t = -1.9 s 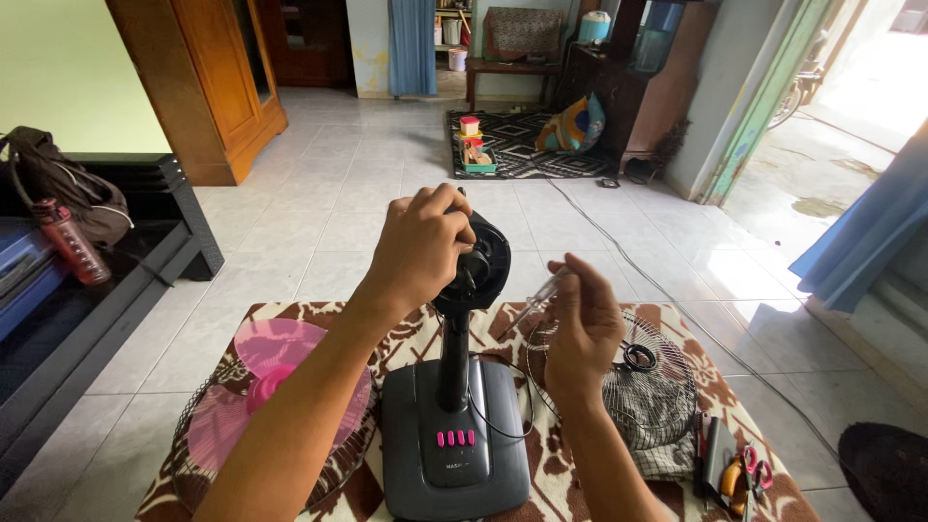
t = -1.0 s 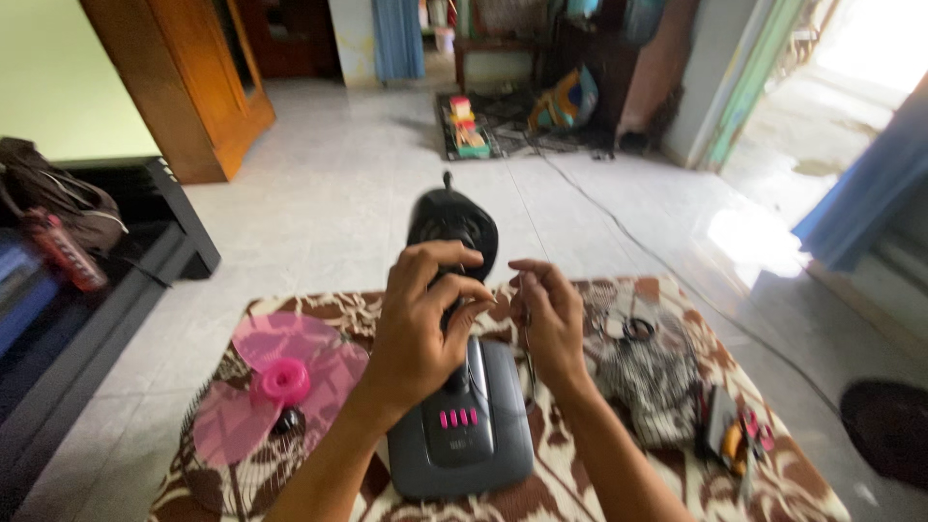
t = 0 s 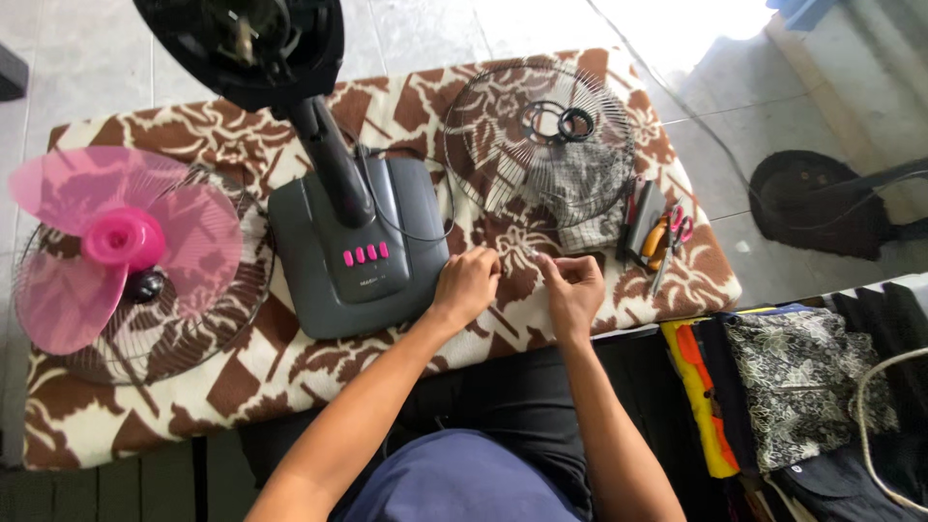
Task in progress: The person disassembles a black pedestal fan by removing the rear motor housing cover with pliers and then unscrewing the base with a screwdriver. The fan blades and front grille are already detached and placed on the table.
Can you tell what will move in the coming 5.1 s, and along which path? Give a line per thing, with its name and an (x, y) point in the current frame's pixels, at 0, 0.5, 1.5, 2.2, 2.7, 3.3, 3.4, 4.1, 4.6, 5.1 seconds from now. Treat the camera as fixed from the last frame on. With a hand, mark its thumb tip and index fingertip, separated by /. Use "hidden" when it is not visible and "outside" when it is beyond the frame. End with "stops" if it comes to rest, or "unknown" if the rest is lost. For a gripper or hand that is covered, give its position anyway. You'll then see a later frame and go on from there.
orange-handled pliers: (655, 238) (655, 238) (655, 238) (687, 228) (668, 216) (594, 165) (547, 162) (398, 54) (386, 41) (389, 34)
black fan body with motor head: (331, 160) (331, 160) (318, 180) (323, 159) (323, 159) (323, 159) (323, 159) (325, 172) stops
left hand: (499, 275)/(495, 269) (413, 267)/(401, 255) (172, 59)/(133, 40) (552, 283)/(549, 269) (607, 277)/(604, 264) (460, 208)/(451, 187) (379, 190)/(367, 168) outside outside outside
right hand: (545, 257)/(556, 267) (513, 268)/(527, 261) (317, 42)/(332, 1) (672, 239)/(679, 241) (664, 230)/(656, 241) (637, 181)/(591, 194) (597, 171)/(556, 191) (474, 43)/(433, 83) (458, 17)/(422, 76) (447, 3)/(409, 49)

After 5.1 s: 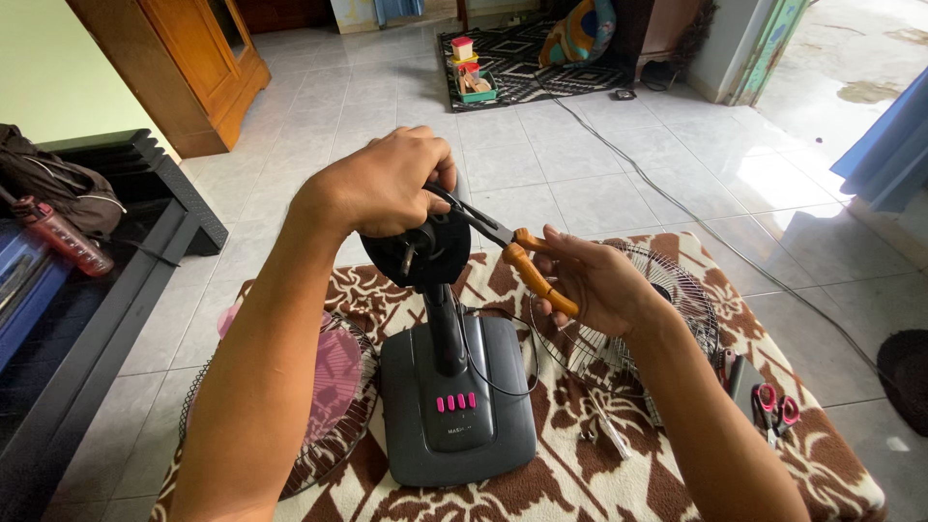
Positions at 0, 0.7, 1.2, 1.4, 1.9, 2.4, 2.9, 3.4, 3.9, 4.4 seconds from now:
orange-handled pliers: (516, 245) (515, 256) (481, 283) (486, 285) (535, 237) (522, 226) (521, 243) (473, 275) (464, 274) (466, 271)
left hand: (436, 212)/(439, 190) (448, 203)/(445, 183) (454, 217)/(450, 187) (450, 219)/(447, 190) (448, 221)/(443, 190) (452, 221)/(442, 193) (443, 216)/(446, 182) (440, 203)/(449, 178) stops
right hand: (556, 229)/(528, 255) (566, 257)/(518, 261) (536, 290)/(500, 296) (535, 293)/(505, 299) (547, 259)/(550, 254) (540, 248)/(545, 246) (556, 257)/(536, 261) (523, 286)/(486, 290) (507, 289)/(475, 295) (501, 285)/(468, 282)

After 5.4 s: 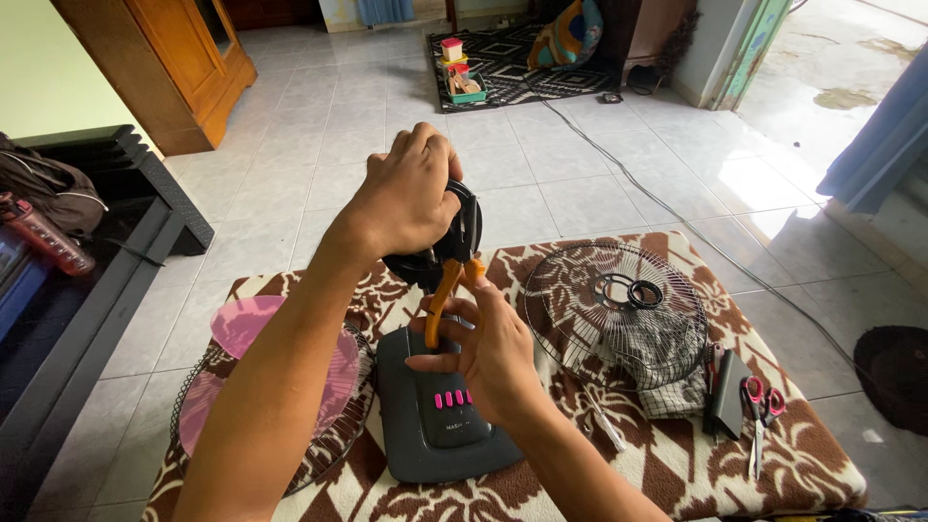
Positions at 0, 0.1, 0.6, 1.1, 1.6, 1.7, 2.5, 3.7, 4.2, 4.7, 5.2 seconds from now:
orange-handled pliers: (461, 267) (460, 267) (458, 271) (504, 285) (526, 221) (527, 221) (528, 217) (457, 224) (459, 227) (449, 230) (447, 230)
black fan body with motor head: (438, 316) (437, 317) (436, 320) (441, 320) (442, 323) (444, 324) (442, 328) (412, 328) stops
left hand: (448, 199)/(446, 179) (447, 198)/(447, 179) (442, 200)/(445, 181) (455, 214)/(448, 185) (458, 213)/(447, 190) (458, 217)/(448, 189) (462, 221)/(444, 184) (391, 226)/(379, 230) (397, 228)/(381, 227) (400, 217)/(386, 218) (396, 217)/(384, 217)
right hand: (483, 280)/(451, 273) (480, 278)/(441, 274) (476, 283)/(435, 283) (501, 300)/(480, 287) (461, 244)/(492, 227) (463, 245)/(493, 227) (477, 243)/(486, 233) (463, 229)/(505, 243) (465, 241)/(504, 266) (454, 240)/(496, 269) (472, 248)/(492, 258)

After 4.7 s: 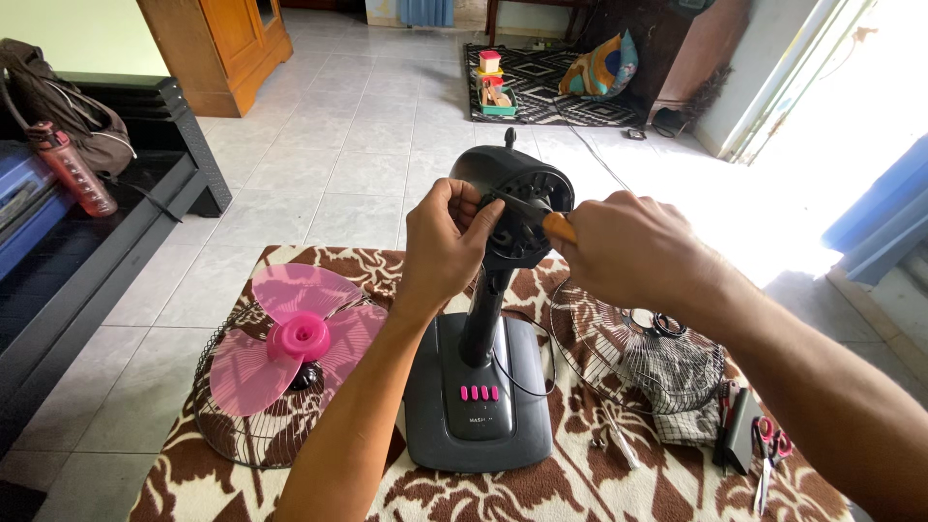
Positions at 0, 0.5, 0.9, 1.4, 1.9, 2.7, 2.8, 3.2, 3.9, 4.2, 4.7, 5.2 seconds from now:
orange-handled pliers: (551, 223) (548, 223) (547, 223) (548, 225) (554, 229) (608, 303) (589, 319) (567, 310) (543, 270) stops
left hand: (501, 204)/(484, 203) (495, 203)/(480, 202) (493, 204)/(476, 202) (494, 207)/(477, 207) (495, 207)/(476, 206) (488, 252)/(463, 242) (493, 263)/(468, 249) (502, 261)/(475, 258) stops
right hand: (557, 234)/(589, 268) (573, 243)/(585, 257) (592, 258)/(590, 259) (587, 269)/(592, 261) (587, 267)/(592, 244) (602, 318)/(599, 340) (585, 336)/(587, 360) (566, 320)/(565, 305) (550, 298)/(564, 242) (559, 292)/(560, 248) (567, 300)/(557, 247) (565, 298)/(551, 240)

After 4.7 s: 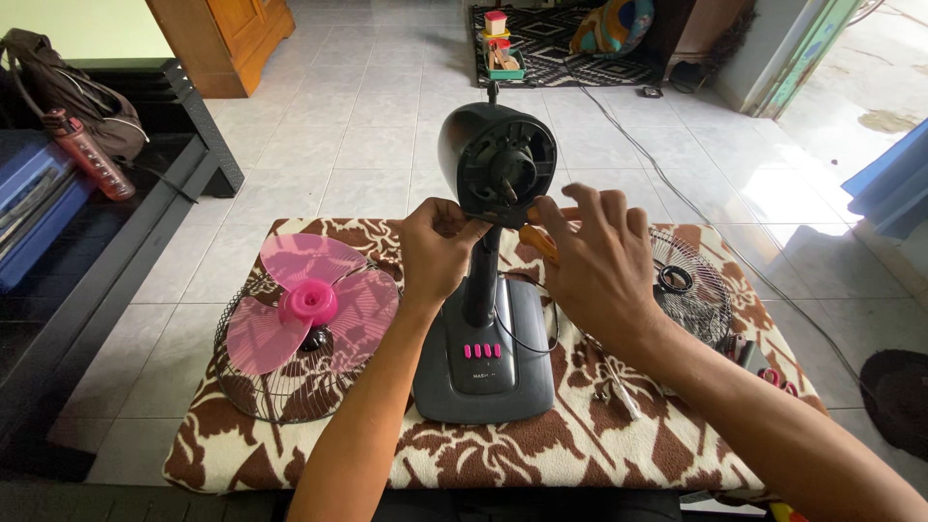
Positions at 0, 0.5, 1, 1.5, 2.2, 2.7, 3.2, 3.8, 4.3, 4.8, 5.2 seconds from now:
orange-handled pliers: (529, 228) (531, 227) (533, 230) (583, 257) (538, 254) (539, 247) (527, 244) (521, 242) (520, 239) (518, 234) (516, 232)
black fan body with motor head: (481, 276) (482, 275) (480, 277) (490, 283) (500, 273) (516, 266) (514, 264) (506, 265) stops
left hand: (491, 217)/(468, 222) (493, 217)/(468, 223) (493, 220)/(468, 227) (505, 231)/(458, 219) (524, 220)/(506, 203) (548, 216)/(485, 146) (544, 216)/(481, 141) (527, 223)/(455, 146) (513, 233)/(450, 137) (528, 220)/(462, 140) (505, 218)/(467, 127)
right hand: (554, 253)/(541, 200) (552, 252)/(537, 194) (552, 246)/(540, 191) (596, 277)/(574, 275) (563, 258)/(525, 257) (555, 252)/(516, 249) (542, 250)/(504, 248) (533, 244)/(495, 235) (533, 244)/(496, 231) (531, 240)/(491, 226) (530, 232)/(481, 221)

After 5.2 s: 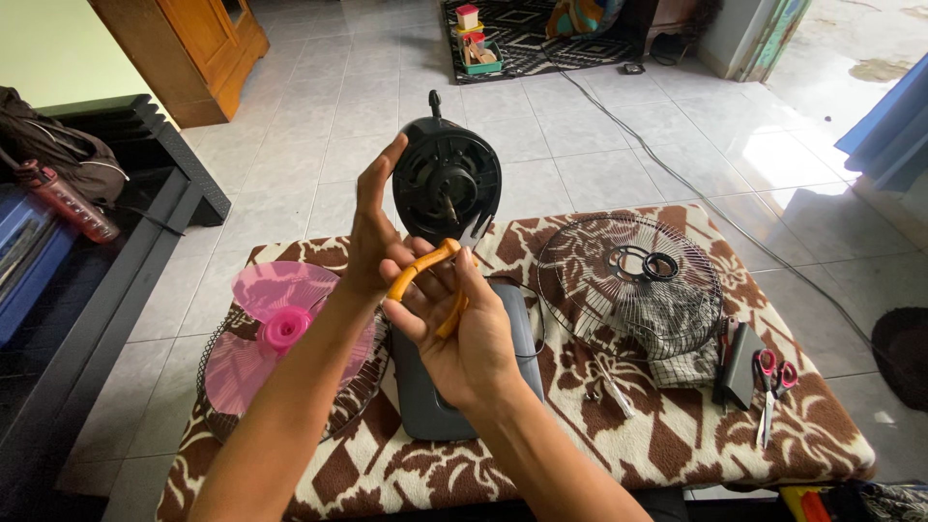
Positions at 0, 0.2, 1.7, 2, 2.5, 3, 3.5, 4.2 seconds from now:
left hand: (444, 241)/(386, 155) (453, 266)/(404, 145) (427, 227)/(395, 162) (431, 223)/(393, 142) (446, 224)/(395, 133) (456, 238)/(398, 137) (452, 234)/(395, 138) (428, 211)/(392, 136)

